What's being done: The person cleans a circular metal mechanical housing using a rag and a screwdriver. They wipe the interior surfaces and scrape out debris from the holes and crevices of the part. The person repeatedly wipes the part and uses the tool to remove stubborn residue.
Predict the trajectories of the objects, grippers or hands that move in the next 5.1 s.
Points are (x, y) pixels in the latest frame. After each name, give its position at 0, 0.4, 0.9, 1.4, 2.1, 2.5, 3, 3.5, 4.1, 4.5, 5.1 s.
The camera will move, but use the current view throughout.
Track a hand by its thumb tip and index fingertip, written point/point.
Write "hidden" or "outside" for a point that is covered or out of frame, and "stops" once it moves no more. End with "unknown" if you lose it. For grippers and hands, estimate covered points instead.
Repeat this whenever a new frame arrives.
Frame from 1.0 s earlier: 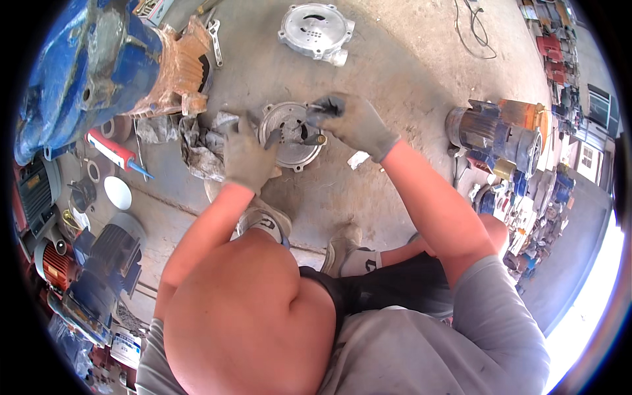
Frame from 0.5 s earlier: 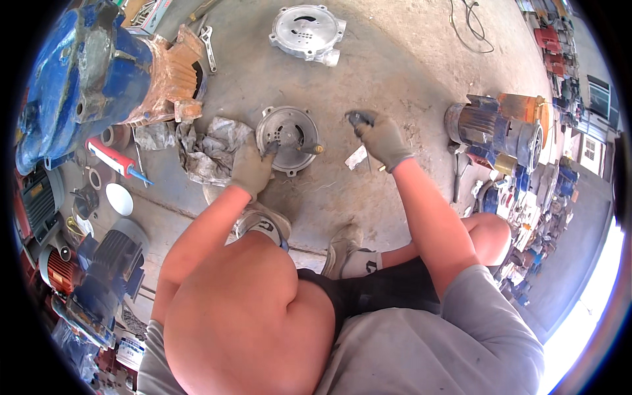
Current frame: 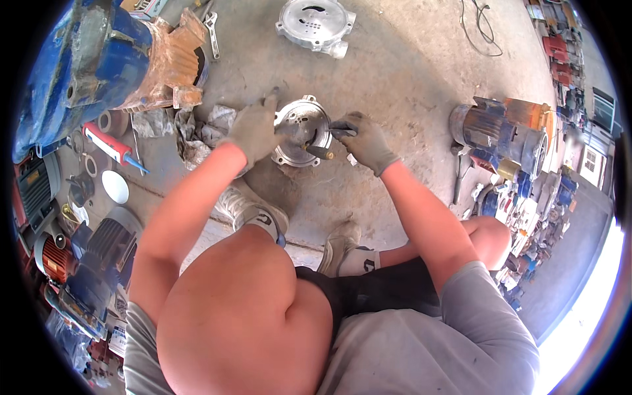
black and yellow screwdriver: (315, 151) (315, 151) (315, 151) (315, 151) (315, 151) (315, 151) (315, 151) (310, 155) (314, 165) (341, 155) (222, 174)
dirty grey rag: (205, 136) (205, 136) (205, 136) (205, 136) (205, 136) (205, 136) (205, 136) (205, 136) (205, 136) (220, 137) (206, 131)
silver hex key: (341, 130) (315, 132) (314, 133) (321, 126) (317, 135) (315, 137) (240, 151) (151, 174) (177, 212) (174, 216) (170, 221)
left hand: (292, 130)/(272, 91) (286, 164)/(274, 105) (293, 165)/(278, 107) (290, 169)/(277, 110) (289, 166)/(275, 107) (287, 170)/(275, 110) (297, 162)/(280, 112) (175, 164)/(191, 162) (193, 214)/(161, 205) (222, 163)/(208, 143) (214, 151)/(205, 143)
right hand: (338, 135)/(335, 126) (319, 131)/(312, 125) (319, 126)/(311, 126) (321, 133)/(316, 122) (316, 134)/(317, 127) (317, 135)/(318, 132) (364, 82)/(360, 94) (309, 149)/(318, 125) (318, 169)/(324, 162) (362, 171)/(349, 153) (223, 182)/(228, 173)

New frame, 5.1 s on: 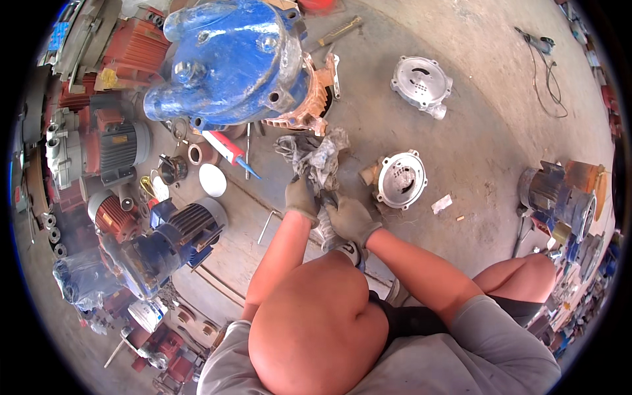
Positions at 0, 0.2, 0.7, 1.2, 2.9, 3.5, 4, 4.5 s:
round metal pump housing with perforated plate: (401, 180) (401, 180) (401, 180) (401, 180) (456, 203) (448, 198) (440, 191) (395, 187)
black and yellow screwdriver: (328, 197) (344, 199) (357, 189) (432, 211) (492, 184) stops
dirty grey rag: (316, 158) (317, 153) (332, 159) (311, 155) (347, 144) stops
left hand: (319, 176)/(311, 168) (325, 166)/(316, 158) (340, 190)/(332, 169) (293, 161)/(281, 140) (410, 188)/(392, 134) (412, 190)/(399, 149) (401, 178)/(387, 147) (391, 182)/(374, 173)
right hand: (327, 204)/(331, 198) (347, 208)/(353, 199) (365, 191)/(351, 196) (424, 211)/(423, 206) (495, 244)/(502, 245) (495, 231)/(485, 240) (489, 222)/(479, 234) (411, 196)/(412, 203)

